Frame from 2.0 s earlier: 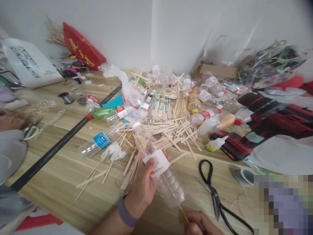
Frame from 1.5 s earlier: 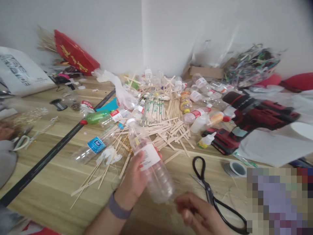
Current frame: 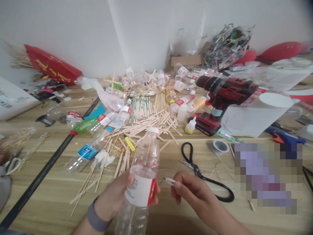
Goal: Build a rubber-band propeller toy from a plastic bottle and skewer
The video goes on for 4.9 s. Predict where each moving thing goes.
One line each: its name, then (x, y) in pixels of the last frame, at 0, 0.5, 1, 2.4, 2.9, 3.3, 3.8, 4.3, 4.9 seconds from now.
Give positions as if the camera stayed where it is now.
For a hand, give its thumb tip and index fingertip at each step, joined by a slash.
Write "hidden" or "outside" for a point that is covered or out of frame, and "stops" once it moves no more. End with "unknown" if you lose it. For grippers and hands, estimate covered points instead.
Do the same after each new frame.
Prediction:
clear plastic bottle with red-and-white label and skewer axle: (140, 188) (127, 184) (129, 185) (114, 189) (117, 184) (132, 175) (124, 164) (121, 165) (129, 152)
small white plastic pull ring on a string: (170, 181) (180, 183) (183, 183) (195, 178) (196, 182) (165, 177) (200, 165) (181, 178) (151, 200)
left hand: (131, 175)/(155, 170) (113, 174)/(141, 166) (119, 182)/(141, 174) (102, 174)/(132, 173) (105, 171)/(133, 170) (124, 159)/(148, 165) (112, 150)/(137, 154) (108, 153)/(137, 153) (120, 146)/(136, 141)
right hand: (173, 181)/(176, 199) (183, 180)/(188, 201) (185, 183)/(189, 199) (197, 179)/(195, 189) (198, 181)/(200, 197) (167, 177)/(171, 191) (202, 160)/(204, 177) unknown

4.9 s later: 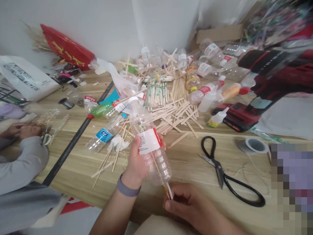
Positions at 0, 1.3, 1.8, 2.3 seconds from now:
clear plastic bottle with red-and-white label and skewer axle: (149, 142) (151, 154) (138, 148) (150, 150)
small white plastic pull ring on a string: (169, 191) hidden hidden (226, 166)
left hand: (139, 134)/(155, 130) (136, 172)/(161, 176) (123, 160)/(148, 153) (135, 161)/(159, 157)

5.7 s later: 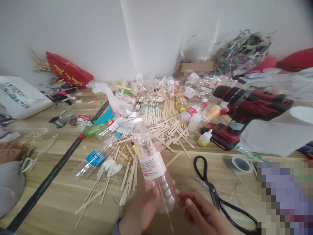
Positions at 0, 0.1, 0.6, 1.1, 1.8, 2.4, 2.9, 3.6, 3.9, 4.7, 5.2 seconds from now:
clear plastic bottle with red-and-white label and skewer axle: (152, 166) (157, 167) (159, 181) (145, 177) (151, 179) (155, 181) (141, 178) (155, 181) (145, 175) (155, 189) (137, 177)
small white plastic pull ring on a string: hidden hidden (184, 165) (229, 183) (202, 178) (184, 171) (206, 171) (207, 181) (227, 180) hidden hidden
left hand: (157, 188)/(170, 181) (154, 186)/(171, 189) (146, 200)/(173, 199) (128, 194)/(157, 184) (135, 193)/(163, 187) (136, 192)/(167, 198) (124, 189)/(153, 178) (138, 188)/(160, 212) (130, 189)/(152, 205) (135, 205)/(156, 218) (120, 189)/(145, 182)

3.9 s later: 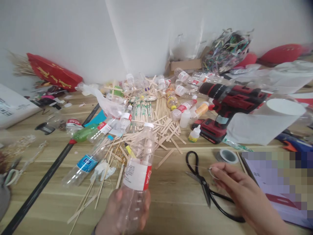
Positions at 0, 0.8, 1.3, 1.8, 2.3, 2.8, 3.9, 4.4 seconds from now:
clear plastic bottle with red-and-white label and skewer axle: (137, 176) (148, 188) (128, 178) (127, 171) (116, 164) (126, 154) (141, 158) (142, 158)
small white plastic pull ring on a string: (214, 172) hidden hidden hidden hidden (200, 193) (181, 171) (181, 171)
left hand: (121, 190)/(144, 204) (127, 206)/(149, 216) (110, 192)/(137, 182) (111, 192)/(137, 173) (99, 187)/(128, 161) (118, 170)/(133, 158) (147, 174)/(150, 160) (148, 174)/(151, 159)
right hand: (209, 167)/(208, 172) (187, 160)/(176, 147) (227, 176)/(217, 166) (227, 175)/(221, 167) (206, 192)/(201, 192) (197, 194)/(192, 186) (162, 203)/(172, 215) (164, 200)/(168, 216)

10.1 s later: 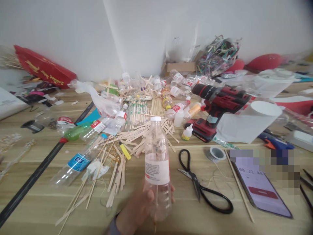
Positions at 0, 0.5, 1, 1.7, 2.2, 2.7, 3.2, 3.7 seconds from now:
clear plastic bottle with red-and-white label and skewer axle: (157, 170) (163, 176) (166, 176) (158, 175) (146, 169) (147, 167) (148, 168) (158, 172)
small white plastic pull ring on a string: hidden hidden hidden (215, 165) (205, 167) (195, 170) (186, 173) (179, 168)
left hand: (150, 192)/(169, 185) (150, 182)/(172, 204) (163, 204)/(176, 190) (147, 200)/(163, 181) (133, 186)/(155, 176) (133, 184)/(157, 172) (144, 194)/(160, 170) (163, 194)/(164, 174)

